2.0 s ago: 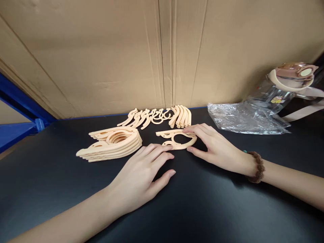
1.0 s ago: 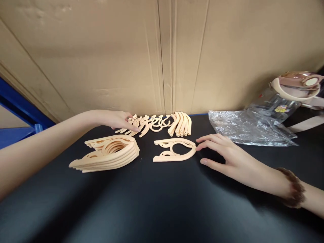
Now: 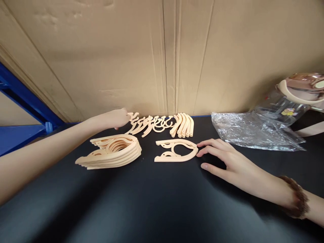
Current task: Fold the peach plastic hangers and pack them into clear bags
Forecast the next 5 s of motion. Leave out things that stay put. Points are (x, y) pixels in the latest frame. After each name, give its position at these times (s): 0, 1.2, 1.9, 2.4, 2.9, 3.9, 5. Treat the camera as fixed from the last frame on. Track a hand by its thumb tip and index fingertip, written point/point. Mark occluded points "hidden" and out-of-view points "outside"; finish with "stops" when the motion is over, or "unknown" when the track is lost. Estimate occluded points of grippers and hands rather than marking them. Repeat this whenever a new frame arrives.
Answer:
peach S-shaped hanger clip: hidden (187, 188) (177, 190) (178, 191) (180, 192) (180, 199) (181, 196)
peach S-shaped hanger clip: hidden (183, 197) (182, 184) (183, 184) (183, 183) (186, 183) (182, 183)
right hand: (201, 164)/(197, 159) (199, 194)/(184, 190) (198, 195)/(185, 193) (198, 200)/(186, 192) (200, 193)/(188, 189) (202, 198)/(191, 197) (199, 197)/(198, 192)

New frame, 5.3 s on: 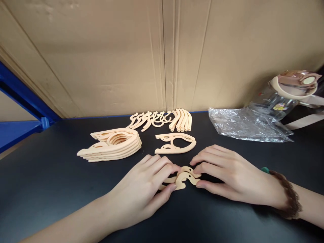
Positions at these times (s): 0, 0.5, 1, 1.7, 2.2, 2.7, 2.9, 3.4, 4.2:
peach S-shaped hanger clip: (181, 171) (176, 176) stops
peach hanger hook: (157, 123) hidden hidden (185, 153) (205, 190) (208, 191) (222, 180) (220, 172) (217, 170)
left hand: (171, 180)/(182, 175) (155, 124)/(156, 126) (160, 128)/(160, 123) (191, 185)/(190, 185) (213, 227)/(209, 232) (213, 229)/(217, 242) (206, 202)/(205, 201) (161, 170)/(161, 181) (159, 175)/(162, 184)
right hand: (197, 182)/(196, 178) (203, 172)/(199, 174) (205, 171)/(203, 174) (202, 183)/(212, 189) (204, 190)/(204, 186) (204, 199)/(211, 204) (206, 167)/(219, 173) (203, 160)/(225, 166) (170, 129)/(169, 127)

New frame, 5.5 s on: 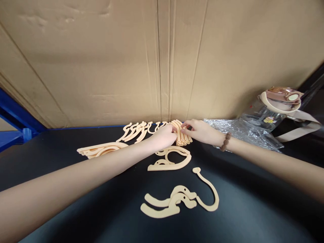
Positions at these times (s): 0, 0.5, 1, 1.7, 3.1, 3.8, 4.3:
peach S-shaped hanger clip: (172, 207) (172, 207) (172, 207) (172, 207) (174, 210) (175, 211) (164, 198)
peach S-shaped hanger clip: (171, 199) (171, 199) (171, 199) (171, 199) (178, 194) (180, 193) (165, 189)
peach hanger hook: (213, 189) (213, 189) (213, 189) (213, 189) (213, 189) (219, 203) (221, 161)
long peach hanger arm: (177, 133) (176, 132) (178, 131) (198, 167) (217, 184) (214, 177) (214, 177)
long peach hanger arm: (180, 133) (179, 133) (181, 133) (210, 189) (226, 193) (233, 216) (233, 216)
right hand: (181, 132)/(180, 128) (180, 130)/(181, 127) (178, 128)/(179, 126) (202, 172)/(185, 152) (207, 175)/(199, 170) (211, 188)/(207, 194) (214, 169)/(216, 174)

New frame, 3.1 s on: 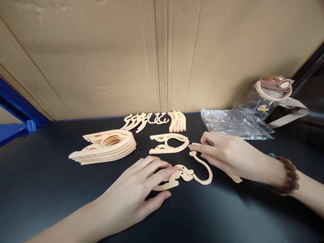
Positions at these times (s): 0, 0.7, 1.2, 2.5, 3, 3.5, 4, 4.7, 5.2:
peach S-shaped hanger clip: (173, 181) (173, 181) (163, 171) (147, 176) (147, 176) (147, 176) (147, 176) hidden hidden
peach S-shaped hanger clip: (176, 169) (177, 167) (164, 165) (161, 164) stops
peach hanger hook: (207, 167) (212, 178) (214, 142) (190, 150) (193, 143) (201, 139) (207, 143) (197, 151) (196, 153)
long peach hanger arm: (211, 160) (208, 155) (208, 155) (205, 203) (187, 223) (177, 206) (147, 188) (158, 176) (160, 179)
long peach hanger arm: (215, 159) (221, 177) stops
left hand: (166, 188)/(181, 171) (170, 199)/(182, 181) (152, 176)/(166, 173) outside/(216, 225) (201, 239)/(197, 211) (162, 209)/(174, 224) (162, 194)/(172, 193) (171, 185)/(181, 178) (166, 183)/(183, 180)
right hand: (202, 153)/(195, 151) (205, 164)/(201, 170) (208, 147)/(210, 151) (201, 173)/(208, 181) (201, 165)/(203, 170) (201, 151)/(198, 166) (199, 164)/(205, 163) (194, 168)/(189, 159) (193, 173)/(194, 165)

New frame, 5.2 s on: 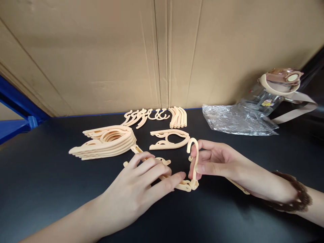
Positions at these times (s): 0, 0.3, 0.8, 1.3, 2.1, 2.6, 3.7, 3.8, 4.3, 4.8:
peach hanger hook: (196, 148) (198, 146) (199, 144) (201, 138) (193, 142) (194, 142) (200, 140) stops
long peach hanger arm: (159, 174) (157, 174) (155, 171) (152, 168) (156, 167) stops
left hand: (166, 179)/(183, 176) (168, 181)/(183, 174) (170, 181)/(183, 173) (169, 174)/(177, 163) (170, 173)/(179, 166) (170, 175)/(180, 168) (171, 175)/(179, 165) (171, 175)/(179, 164) (171, 175)/(178, 162) (169, 172)/(179, 162)
right hand: (192, 169)/(194, 161) (192, 166)/(194, 160) (190, 165)/(195, 158) (194, 153)/(192, 134) (191, 157)/(183, 140) (190, 157)/(187, 144) (192, 155)/(193, 135) (192, 155)/(194, 136) stops

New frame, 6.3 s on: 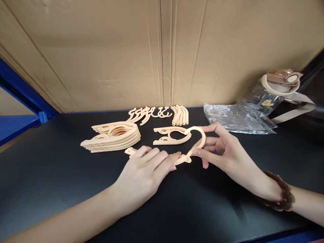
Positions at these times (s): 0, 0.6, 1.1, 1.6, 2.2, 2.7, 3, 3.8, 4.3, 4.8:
peach hanger hook: (203, 135) (165, 123) (159, 130) (172, 142) (175, 144) (176, 141) (177, 142) (176, 142) (175, 143) (185, 149)
long peach hanger arm: (158, 160) (162, 165) (139, 191) (142, 208) (147, 202) (149, 198) (151, 197) (150, 198) (154, 196) (139, 185)
long peach hanger arm: hidden (219, 166) (196, 161) (198, 165) (201, 168) (202, 171) (203, 173) (202, 175) (202, 175) (195, 163)
left hand: (174, 164)/(178, 154) (170, 162)/(172, 143) (168, 145)/(173, 157) (176, 157)/(183, 183) (181, 162)/(185, 169) (178, 161)/(185, 173) (178, 163)/(182, 181) (177, 162)/(184, 174) (175, 165)/(172, 192) (175, 182)/(158, 193)
right hand: (194, 150)/(200, 138) (200, 155)/(206, 155) (198, 160)/(199, 171) (188, 171)/(191, 171) (189, 172)/(192, 172) (187, 180)/(194, 181) (187, 181)/(192, 182) (188, 183)/(185, 179) (188, 181)/(186, 180) (189, 174)/(191, 166)

